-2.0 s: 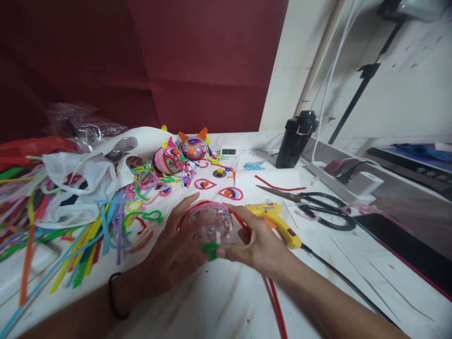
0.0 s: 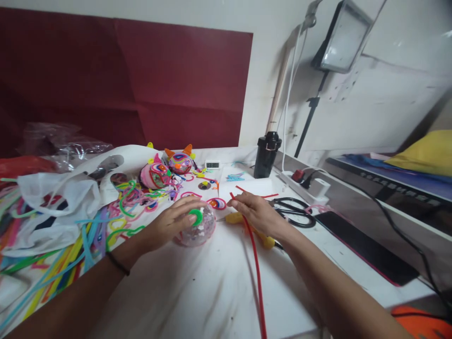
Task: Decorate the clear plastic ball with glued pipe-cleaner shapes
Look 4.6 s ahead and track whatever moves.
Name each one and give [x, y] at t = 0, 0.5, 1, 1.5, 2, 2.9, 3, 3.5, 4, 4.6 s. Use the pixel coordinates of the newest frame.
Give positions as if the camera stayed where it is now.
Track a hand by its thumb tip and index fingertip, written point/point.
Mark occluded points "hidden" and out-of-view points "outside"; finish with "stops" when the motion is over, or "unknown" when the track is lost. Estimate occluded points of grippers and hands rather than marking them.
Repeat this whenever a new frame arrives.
yellow hot glue gun: [253, 225] [253, 225] [253, 225] [250, 223] [260, 210] [242, 196] [240, 197] [236, 201] stops
long red pipe cleaner: [256, 259] [200, 259] [190, 264] stops
left hand: [197, 217]/[206, 206] [188, 217]/[198, 205] [188, 216]/[198, 204] [187, 217]/[195, 210] [185, 218]/[194, 212] [181, 217]/[187, 213] stops
right hand: [231, 202]/[234, 215] [206, 194]/[208, 196] [257, 228]/[257, 220] [259, 233]/[262, 236] [266, 221]/[271, 229] [237, 221]/[235, 210] [236, 224]/[232, 218] [231, 229]/[229, 229] [228, 227]/[231, 232] [228, 228]/[231, 233]

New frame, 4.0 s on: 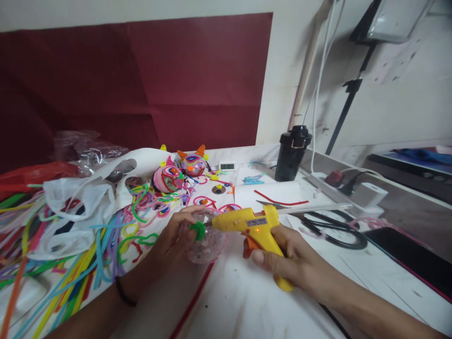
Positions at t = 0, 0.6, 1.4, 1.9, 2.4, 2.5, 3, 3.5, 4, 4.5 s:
yellow hot glue gun: [258, 229] [260, 230] [264, 235] [260, 228] [242, 216] [238, 214] [242, 216] [247, 217] [253, 211] [263, 210]
right hand: [249, 251]/[252, 254] [249, 252]/[253, 255] [253, 257]/[253, 263] [253, 250]/[254, 257] [248, 241]/[254, 248] [248, 241]/[251, 247] [251, 246]/[256, 251] [253, 247]/[259, 258] [259, 242]/[252, 245] [261, 230]/[251, 235]

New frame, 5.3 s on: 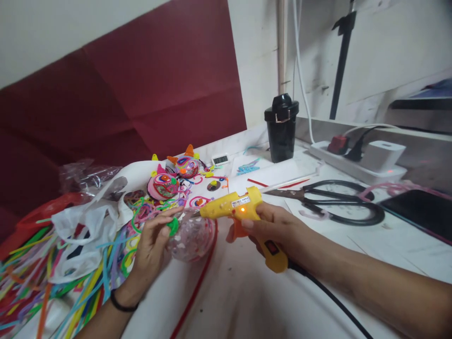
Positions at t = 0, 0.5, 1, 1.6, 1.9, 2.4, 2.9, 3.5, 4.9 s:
yellow hot glue gun: [246, 213] [243, 216] [233, 213] [227, 217] [228, 217] [230, 219] [229, 220] [229, 222] [229, 215]
left hand: [168, 228]/[172, 222] [171, 230]/[180, 223] stops
right hand: [235, 220]/[237, 227] [228, 227]/[236, 235] [216, 220]/[229, 236] [210, 225]/[227, 241] [212, 224]/[229, 243] [212, 227]/[227, 253] [212, 230]/[230, 254] [213, 232]/[231, 256] [213, 221]/[223, 241]

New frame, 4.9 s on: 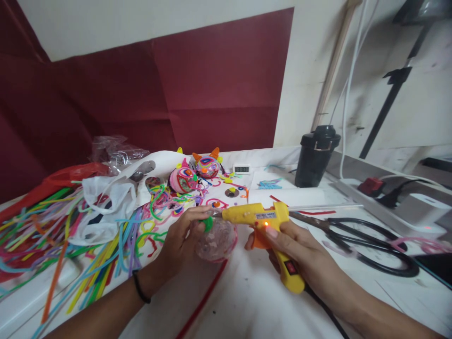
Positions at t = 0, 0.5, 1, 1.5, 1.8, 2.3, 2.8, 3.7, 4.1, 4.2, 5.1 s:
yellow hot glue gun: [269, 223] [283, 206] [276, 249] stops
left hand: [201, 224]/[210, 216] [202, 223]/[211, 216] [203, 225]/[212, 219] [205, 227]/[214, 222] [206, 227]/[215, 222] [208, 221]/[216, 218] [217, 215]/[225, 216] [221, 224]/[226, 219] [217, 220]/[221, 214] [216, 220]/[221, 214] [217, 225]/[223, 217]
right hand: [261, 224]/[258, 246] [282, 203]/[280, 228] [288, 232]/[304, 245] [215, 220]/[217, 223] [217, 220]/[217, 222] [220, 216]/[220, 218] [226, 212]/[227, 215] [231, 216]/[229, 218] [225, 214]/[225, 216] [225, 214]/[226, 217] [227, 214]/[227, 220]

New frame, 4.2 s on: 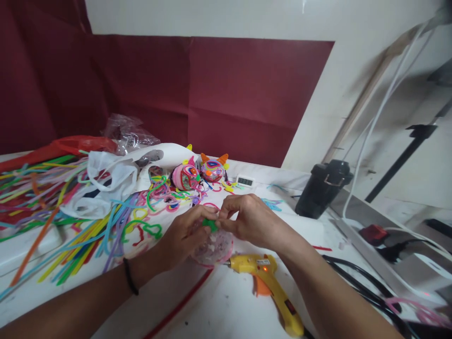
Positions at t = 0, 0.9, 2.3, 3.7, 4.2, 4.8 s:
left hand: [212, 227]/[218, 222] [213, 232]/[220, 225] stops
right hand: [222, 223]/[222, 225] [224, 223]/[223, 229] [226, 226]/[224, 231] [224, 233]/[224, 234] [225, 233]/[224, 235] [226, 230]/[225, 231]

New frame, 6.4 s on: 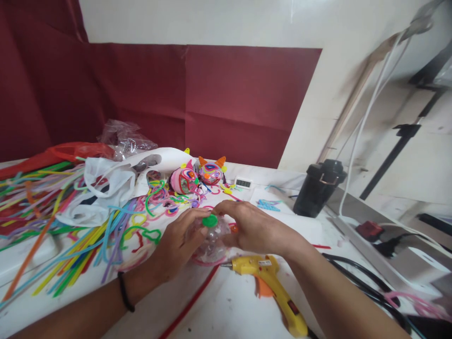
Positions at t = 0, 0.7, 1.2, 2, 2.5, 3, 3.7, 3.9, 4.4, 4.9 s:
yellow hot glue gun: [266, 271] [266, 271] [266, 271] [266, 271] [269, 274] [285, 263] [281, 234] [274, 239] [262, 246] [271, 246]
left hand: [208, 226]/[212, 219] [205, 233]/[210, 216] [204, 233]/[209, 216] [204, 232]/[214, 216] [205, 232]/[215, 215] [200, 227]/[208, 212] [200, 219]/[207, 214] [199, 220]/[208, 215] [199, 222]/[207, 216] [200, 224]/[210, 213]
right hand: [224, 239]/[213, 220] [224, 230]/[210, 210] [226, 227]/[205, 219] [239, 217]/[229, 213] [273, 298]/[281, 294] [290, 288]/[297, 284] [275, 244]/[269, 236] [267, 247]/[266, 239] [258, 257]/[252, 252] [265, 258]/[259, 248]

